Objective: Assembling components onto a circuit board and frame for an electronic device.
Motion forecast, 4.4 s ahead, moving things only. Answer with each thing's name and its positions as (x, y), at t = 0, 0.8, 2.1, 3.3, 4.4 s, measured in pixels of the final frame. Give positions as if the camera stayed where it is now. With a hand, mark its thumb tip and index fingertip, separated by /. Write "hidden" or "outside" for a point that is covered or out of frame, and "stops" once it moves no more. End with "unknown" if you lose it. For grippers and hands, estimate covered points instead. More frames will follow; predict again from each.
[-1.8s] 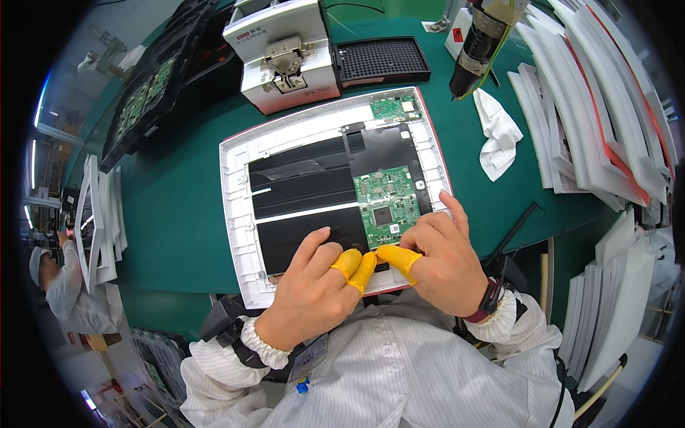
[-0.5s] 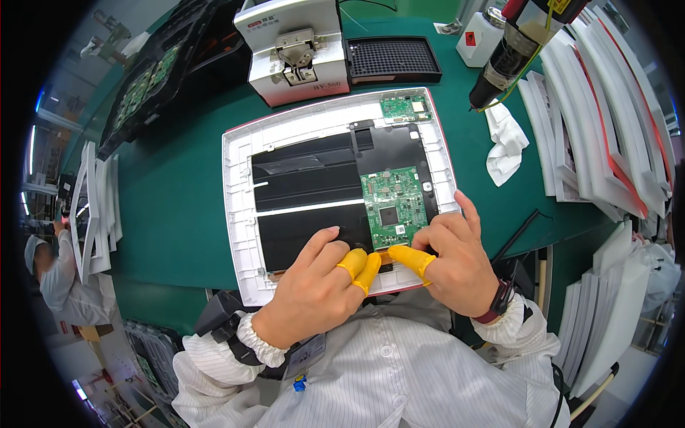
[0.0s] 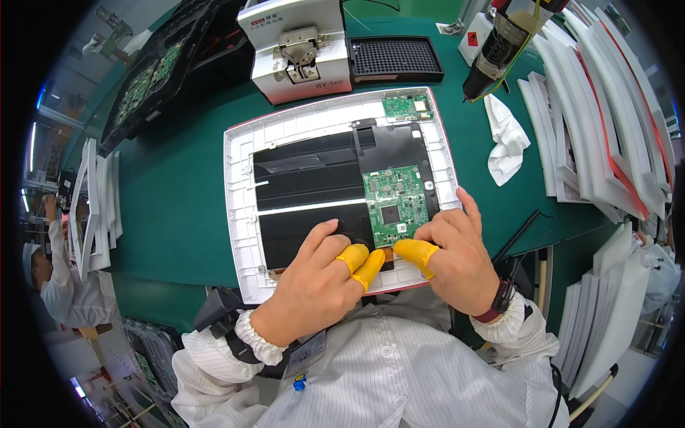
right hand: (419, 257)/(409, 247) (420, 260)/(418, 256) (412, 262)/(420, 265) (411, 263)/(412, 260) (422, 254)/(411, 244)

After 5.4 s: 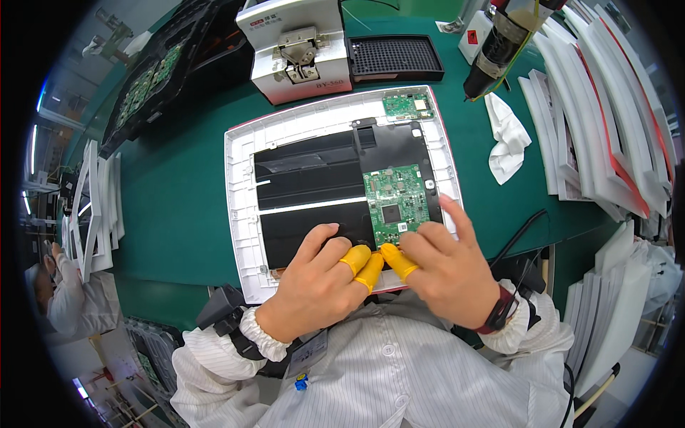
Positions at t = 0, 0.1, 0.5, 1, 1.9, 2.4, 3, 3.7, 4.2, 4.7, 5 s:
left hand: (364, 283)/(358, 277) (361, 281)/(359, 271) (344, 274)/(361, 255) (350, 275)/(367, 254) (278, 257)/(299, 233) (226, 260)/(223, 246) (252, 44)/(248, 41) (238, 33)/(227, 32) (258, 51)/(253, 48) (241, 65)/(240, 64) (247, 58)/(237, 47)
right hand: (412, 273)/(414, 267) (401, 283)/(403, 272) (430, 266)/(425, 260) (458, 236)/(463, 211) (448, 234)/(453, 219) (472, 185)/(479, 174) (484, 229)/(487, 225) (482, 224)/(482, 216) (478, 224)/(479, 215) (475, 222)/(473, 211) (478, 225)/(478, 215)

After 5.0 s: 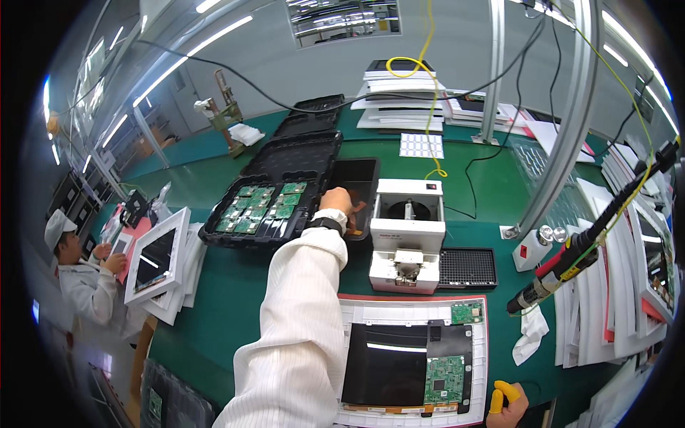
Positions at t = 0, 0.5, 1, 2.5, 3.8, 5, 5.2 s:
orange flexible ribbon cable: (356, 210) hidden hidden hidden hidden outside outside
left hand: (352, 217)/(345, 201) (362, 202)/(362, 199) (368, 205)/(362, 204) (345, 208)/(338, 200) (248, 209)/(236, 232) outside/(352, 427) (345, 422)/(366, 418)
right hand: (498, 390)/(499, 384) (502, 388)/(504, 382) (503, 386)/(506, 380) (484, 394)/(491, 389) (505, 379)/(507, 369) (528, 380)/(532, 364) (582, 371)/(580, 350)

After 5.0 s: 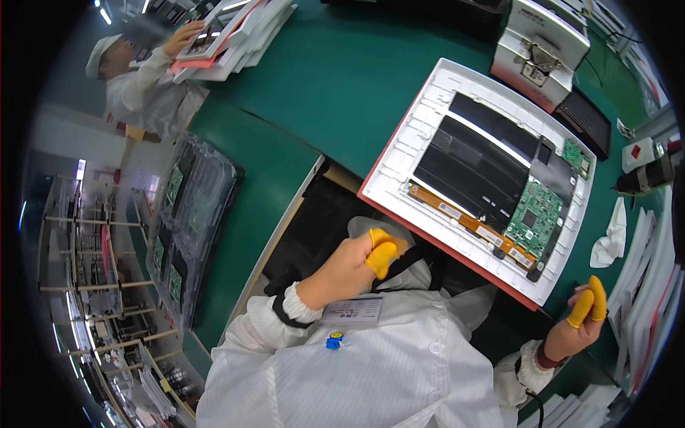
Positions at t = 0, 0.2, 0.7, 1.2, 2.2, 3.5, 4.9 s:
orange flexible ribbon cable: (394, 246) (394, 248) (481, 193) (545, 239) (540, 252) (494, 311) (594, 349)
left hand: (388, 249)/(388, 246) (405, 211)/(428, 222) (495, 140)/(513, 163) (555, 206)/(565, 186) (550, 206)/(552, 201) (486, 302)/(496, 287) (401, 317)/(412, 302)
right hand: (586, 296)/(596, 280) (635, 329)/(645, 302) (584, 233)/(595, 208) (572, 206)/(572, 192) (619, 230)/(629, 225) (498, 301)/(510, 285) (609, 363)/(628, 336)

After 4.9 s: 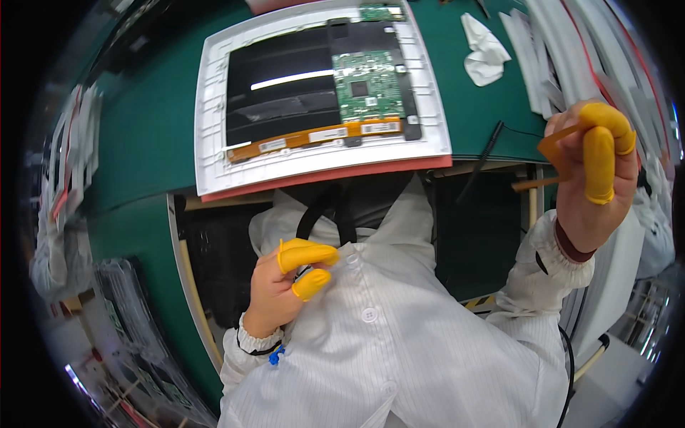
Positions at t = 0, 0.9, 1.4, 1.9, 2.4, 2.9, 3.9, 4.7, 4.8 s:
orange flexible ribbon cable: (552, 148) (501, 160) (494, 159) hidden hidden hidden hidden hidden hidden
left hand: (329, 276)/(328, 254) (274, 278)/(271, 272) (264, 266)/(257, 261) (275, 256)/(265, 255) (293, 256)/(289, 255) (249, 241)/(245, 239) (243, 232)/(240, 232) (238, 225)/(236, 226) (238, 224)/(236, 225)
right hand: (587, 147)/(581, 104) (555, 108)/(531, 111) (554, 101)/(525, 115) (565, 105)/(531, 114) (567, 105)/(539, 117) (562, 111)/(537, 122) (536, 34)/(533, 36) (512, 8)/(515, 17) (513, 9)/(517, 19)

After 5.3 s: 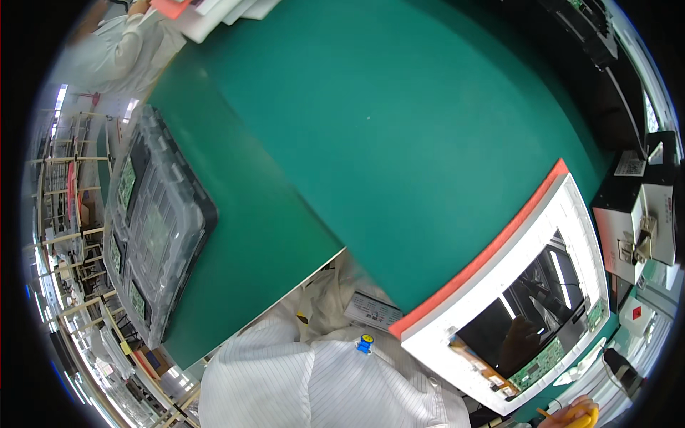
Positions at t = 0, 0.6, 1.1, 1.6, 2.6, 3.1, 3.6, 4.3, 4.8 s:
orange flexible ribbon cable: (548, 414) outside outside outside outside outside outside (551, 402) (530, 389)
left hand: (313, 213)/(310, 209) (343, 254)/(343, 250) (332, 250)/(333, 244) unknown
right hand: (588, 420)/(587, 412) outside outside outside unknown

